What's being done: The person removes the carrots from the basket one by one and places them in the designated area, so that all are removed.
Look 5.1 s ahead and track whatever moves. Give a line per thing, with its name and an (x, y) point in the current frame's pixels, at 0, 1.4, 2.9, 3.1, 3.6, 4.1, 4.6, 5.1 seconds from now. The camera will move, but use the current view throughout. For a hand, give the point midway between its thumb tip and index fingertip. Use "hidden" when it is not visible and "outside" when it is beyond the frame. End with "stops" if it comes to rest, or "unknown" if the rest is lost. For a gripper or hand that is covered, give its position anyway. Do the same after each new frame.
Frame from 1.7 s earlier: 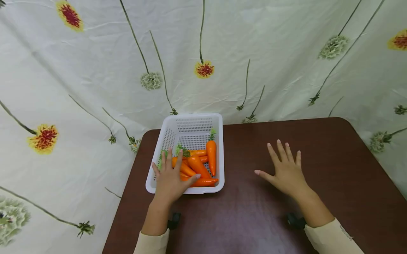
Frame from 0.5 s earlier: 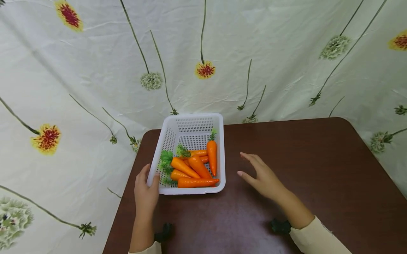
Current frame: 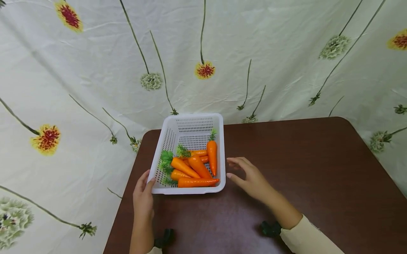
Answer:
orange toy carrot with green top: (196, 183) (196, 183) (192, 184) (192, 184) (192, 183) (191, 180) (191, 177) (191, 170)
right hand: (219, 167) (188, 178) (183, 182) (183, 182) (184, 181) (184, 177) (184, 175) (186, 167)

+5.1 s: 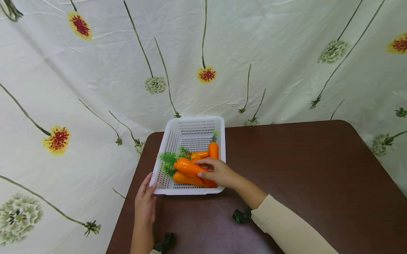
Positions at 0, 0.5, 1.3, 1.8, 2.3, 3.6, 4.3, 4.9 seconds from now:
orange toy carrot with green top: (193, 170) (203, 161) (224, 154) (234, 154) (239, 157) (244, 164) stops
right hand: (188, 168) (198, 162) (218, 154) (228, 154) (233, 156) (238, 163) stops

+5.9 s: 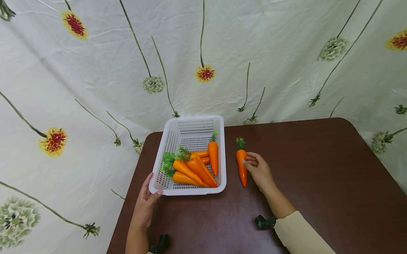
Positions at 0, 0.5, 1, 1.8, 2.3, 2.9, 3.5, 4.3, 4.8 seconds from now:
right hand: (236, 156) (230, 156) (223, 157) (211, 160) (202, 162) (193, 162) (187, 161) (184, 163) (185, 165)

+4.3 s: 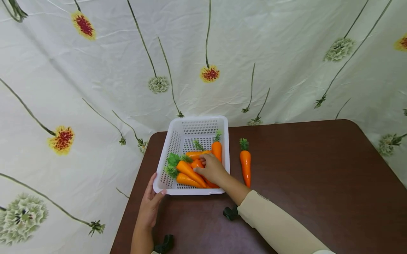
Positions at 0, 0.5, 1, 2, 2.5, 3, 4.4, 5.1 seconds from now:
orange toy carrot with green top: (202, 171) (201, 171) (201, 171) (200, 172) (198, 171) (196, 168) (210, 160) (230, 154)
right hand: (188, 163) (189, 165) (189, 166) (189, 167) (187, 164) (185, 161) (203, 149) (225, 145)

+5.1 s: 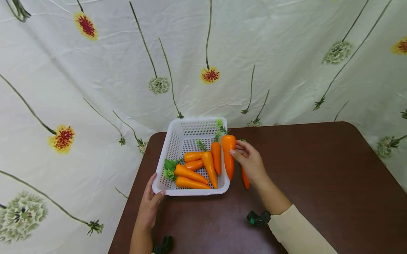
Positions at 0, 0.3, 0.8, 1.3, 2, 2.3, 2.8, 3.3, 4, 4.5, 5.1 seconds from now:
orange toy carrot with green top: (229, 155) (237, 155) (249, 158) (253, 162) (256, 167) stops
right hand: (224, 145) (233, 146) (244, 149) (249, 153) (251, 157) (250, 158) (251, 159) (252, 159) (252, 154) (245, 154) (234, 157)

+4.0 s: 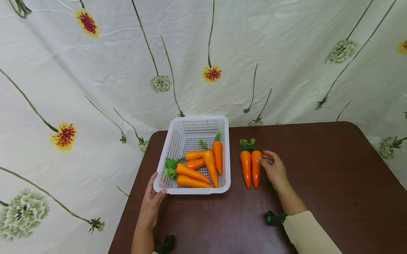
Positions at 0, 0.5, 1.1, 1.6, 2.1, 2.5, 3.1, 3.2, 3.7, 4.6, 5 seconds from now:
right hand: (253, 153) (246, 153) (235, 157) (226, 159) (218, 163) (211, 165) (201, 165) (201, 165) (191, 167) (181, 167) (179, 168)

